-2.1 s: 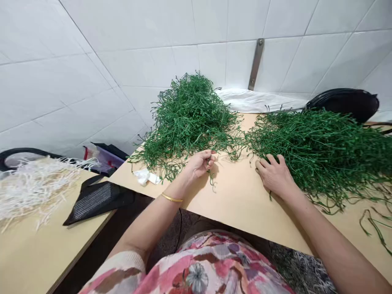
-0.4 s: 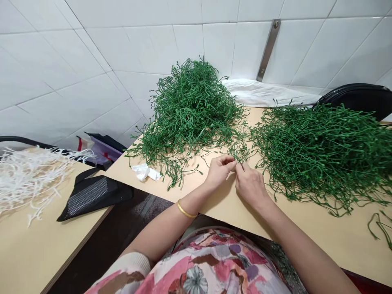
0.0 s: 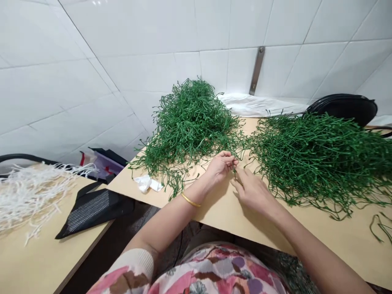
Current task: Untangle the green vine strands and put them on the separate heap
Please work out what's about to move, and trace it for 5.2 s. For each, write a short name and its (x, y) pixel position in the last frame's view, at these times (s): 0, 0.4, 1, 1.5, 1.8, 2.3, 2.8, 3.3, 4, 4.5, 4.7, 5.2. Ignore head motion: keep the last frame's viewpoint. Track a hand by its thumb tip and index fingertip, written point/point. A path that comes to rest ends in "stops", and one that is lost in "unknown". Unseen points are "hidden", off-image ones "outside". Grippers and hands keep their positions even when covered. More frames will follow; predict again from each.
green vine strand: (235, 171) (240, 169) (236, 174) (232, 174) (232, 175) (229, 177) (234, 176) stops
right hand: (235, 181)/(234, 173) (251, 162)/(246, 157) (247, 164)/(243, 155) (246, 166)/(241, 159) (245, 165)/(242, 161) (245, 166)/(247, 166) (240, 165)/(240, 161) (239, 168)/(240, 175) (244, 166)/(241, 159) (245, 165)/(241, 164) (244, 167)/(240, 163) (251, 161)/(248, 155)

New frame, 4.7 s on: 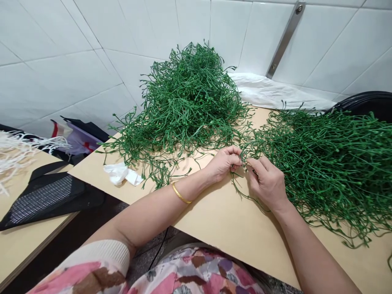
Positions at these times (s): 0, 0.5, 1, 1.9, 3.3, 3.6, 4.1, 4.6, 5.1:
left hand: (243, 165)/(241, 156) (243, 165)/(239, 158) (246, 163)/(237, 161) (247, 163)/(240, 162) (249, 156)/(240, 158) (252, 158)/(241, 162) (247, 154)/(239, 156) stops
right hand: (250, 169)/(245, 162) (261, 163)/(258, 154) (250, 167)/(245, 159) unknown

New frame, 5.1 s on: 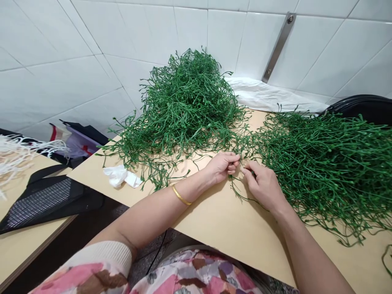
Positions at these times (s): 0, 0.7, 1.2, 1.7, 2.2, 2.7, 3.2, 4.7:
green vine strand: (233, 183) (234, 178) (235, 179) (233, 180) (231, 183) (230, 182) (232, 182) (226, 187)
right hand: (245, 170)/(245, 176) (303, 144)/(308, 134) (246, 163)/(242, 165) (255, 159)/(249, 159) (245, 165)/(241, 162) (245, 166)/(241, 160) (245, 166)/(241, 165) (246, 161)/(249, 172)

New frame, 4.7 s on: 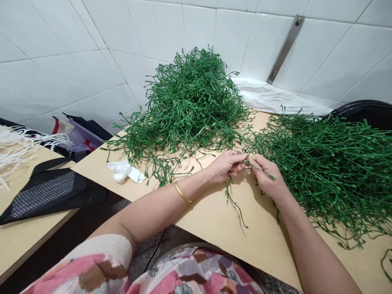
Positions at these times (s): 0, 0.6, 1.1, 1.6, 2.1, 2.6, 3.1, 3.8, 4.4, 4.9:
green vine strand: (228, 186) (230, 176) (233, 179) (232, 185) (236, 179) (237, 179) (238, 177) (230, 179) (222, 194) (234, 183)
left hand: (252, 157)/(242, 162) (244, 158)/(238, 156) (247, 153)/(237, 156) (250, 160)/(242, 160) (245, 155)/(238, 153) (249, 159)/(239, 156) (252, 155)/(244, 157) (249, 155)/(243, 155) (253, 165)/(246, 167) (242, 157)/(237, 158)
right hand: (250, 161)/(251, 172) (264, 164)/(259, 173) (262, 158)/(258, 163) (250, 165)/(245, 165) (266, 153)/(261, 161) (242, 167)/(238, 167) (284, 148)/(282, 154) (256, 149)/(259, 158) (262, 153)/(262, 149) (242, 162)/(240, 164)

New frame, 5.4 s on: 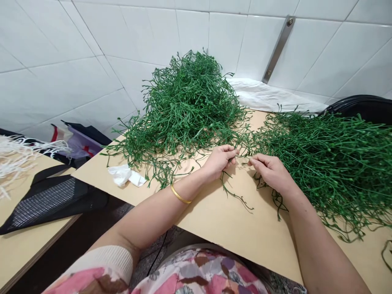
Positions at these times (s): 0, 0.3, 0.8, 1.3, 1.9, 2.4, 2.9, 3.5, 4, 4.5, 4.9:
green vine strand: (224, 181) (227, 183) (230, 186) (232, 183) (234, 182) (233, 182) (233, 180) (231, 167) (230, 175) (237, 177) (233, 179)
left hand: (242, 153)/(238, 155) (244, 158)/(238, 158) (242, 161)/(236, 160) (244, 157)/(242, 159) (246, 161)/(240, 158) (246, 161)/(242, 157) (244, 158)/(244, 151) (235, 146)/(233, 143) (241, 154)/(238, 151) (244, 160)/(242, 158) (244, 159)/(243, 155)
right hand: (251, 160)/(255, 170) (253, 157)/(257, 168) (255, 157)/(252, 157) (252, 159)/(246, 151) (250, 160)/(244, 159) (250, 161)/(247, 161) (246, 161)/(242, 153) (245, 165)/(240, 147) (249, 160)/(242, 152) (248, 160)/(245, 159) (244, 158)/(242, 158)

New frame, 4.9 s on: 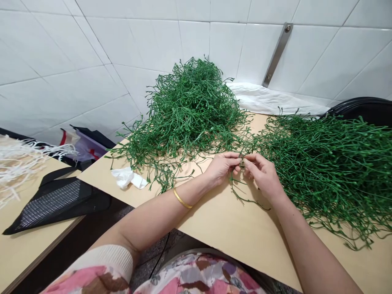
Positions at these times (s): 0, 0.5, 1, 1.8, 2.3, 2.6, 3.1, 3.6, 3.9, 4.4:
green vine strand: (233, 182) (236, 184) (231, 183) (237, 172) (241, 180) (235, 191) (239, 182) (236, 178) (236, 179) (230, 187)
left hand: (244, 162)/(243, 158) (246, 164)/(240, 157) (245, 162)/(242, 153) (236, 155)/(232, 158) (243, 158)/(240, 158) (246, 161)/(242, 162) (240, 154)/(238, 155) (243, 160)/(237, 156) (244, 162)/(238, 159) (242, 159)/(234, 158)
right hand: (244, 161)/(242, 161) (245, 162)/(244, 167) (247, 161)/(247, 165) (240, 168)/(244, 175) (241, 162)/(246, 172) (247, 166)/(254, 176) (263, 157)/(262, 165) (289, 153)/(285, 146) (249, 162)/(243, 159) (264, 164)/(261, 160)

